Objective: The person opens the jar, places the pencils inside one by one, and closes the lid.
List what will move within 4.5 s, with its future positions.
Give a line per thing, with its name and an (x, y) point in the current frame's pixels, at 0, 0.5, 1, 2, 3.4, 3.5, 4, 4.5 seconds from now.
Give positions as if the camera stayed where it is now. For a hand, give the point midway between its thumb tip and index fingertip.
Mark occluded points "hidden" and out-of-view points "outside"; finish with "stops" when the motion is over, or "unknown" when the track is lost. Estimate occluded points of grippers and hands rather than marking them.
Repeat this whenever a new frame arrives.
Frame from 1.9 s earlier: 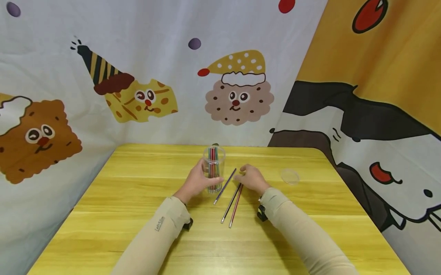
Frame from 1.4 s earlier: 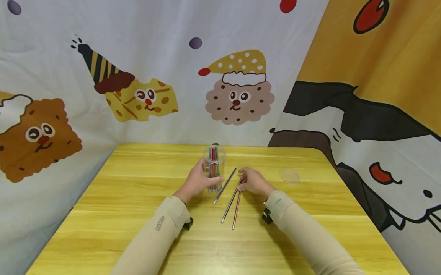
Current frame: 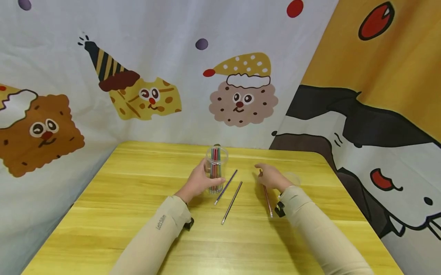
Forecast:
red pencil: (266, 195) (256, 138) (241, 133) (218, 161) (216, 164) (216, 165) hidden hidden
right hand: (257, 172) (260, 123) (251, 115) (219, 154) (219, 155) (218, 155) (242, 177) (239, 200)

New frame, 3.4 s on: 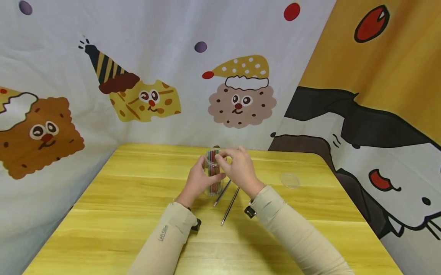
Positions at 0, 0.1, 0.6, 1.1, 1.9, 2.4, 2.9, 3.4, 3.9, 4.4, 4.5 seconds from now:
black pencil: (232, 204) (232, 204) (232, 204) (232, 204) (228, 204) (258, 192) (266, 189) (267, 179) (248, 126) (221, 144) (218, 152)
right hand: (218, 156) (217, 156) (241, 178) (239, 201) (228, 196) (253, 185) (261, 183) (260, 163) (256, 114) (221, 137) (218, 141)

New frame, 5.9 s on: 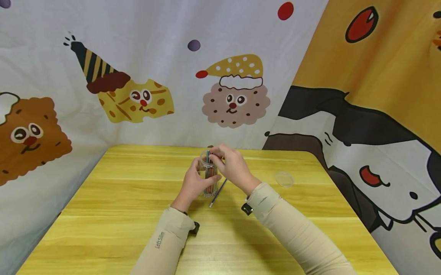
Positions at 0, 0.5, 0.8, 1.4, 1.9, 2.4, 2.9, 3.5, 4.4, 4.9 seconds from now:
purple pencil: (220, 189) (220, 189) (220, 189) (220, 189) (220, 189) (220, 189) (222, 189) (247, 191) (216, 152) (213, 166)
right hand: (210, 155) (209, 158) (208, 159) (206, 158) (207, 154) (231, 170) (233, 172) (239, 180) (216, 142) (209, 157)

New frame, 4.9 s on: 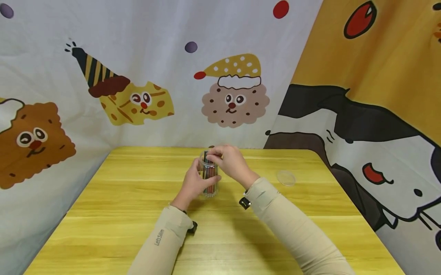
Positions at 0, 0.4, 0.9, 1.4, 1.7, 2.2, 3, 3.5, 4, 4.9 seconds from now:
clear round lid: (286, 177) (286, 177) (286, 177) (286, 177) (286, 177) (286, 177) (286, 177) (283, 178) (284, 177) (226, 144)
right hand: (208, 157) (207, 157) (207, 158) (205, 157) (203, 156) (260, 147) (276, 176) (275, 182) (280, 179) (220, 145)

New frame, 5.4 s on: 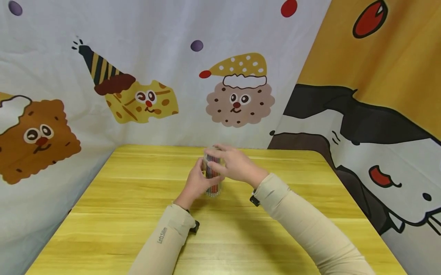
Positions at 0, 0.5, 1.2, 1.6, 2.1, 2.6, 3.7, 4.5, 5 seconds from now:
right hand: (207, 158) (206, 160) (207, 159) (206, 157) (211, 155) (211, 160) (208, 153) (208, 155) (217, 154)

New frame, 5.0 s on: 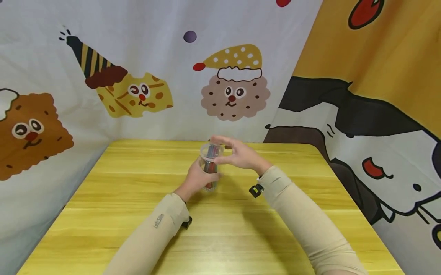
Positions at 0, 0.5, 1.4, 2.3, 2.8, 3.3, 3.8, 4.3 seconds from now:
right hand: (212, 149) (211, 152) (206, 156) stops

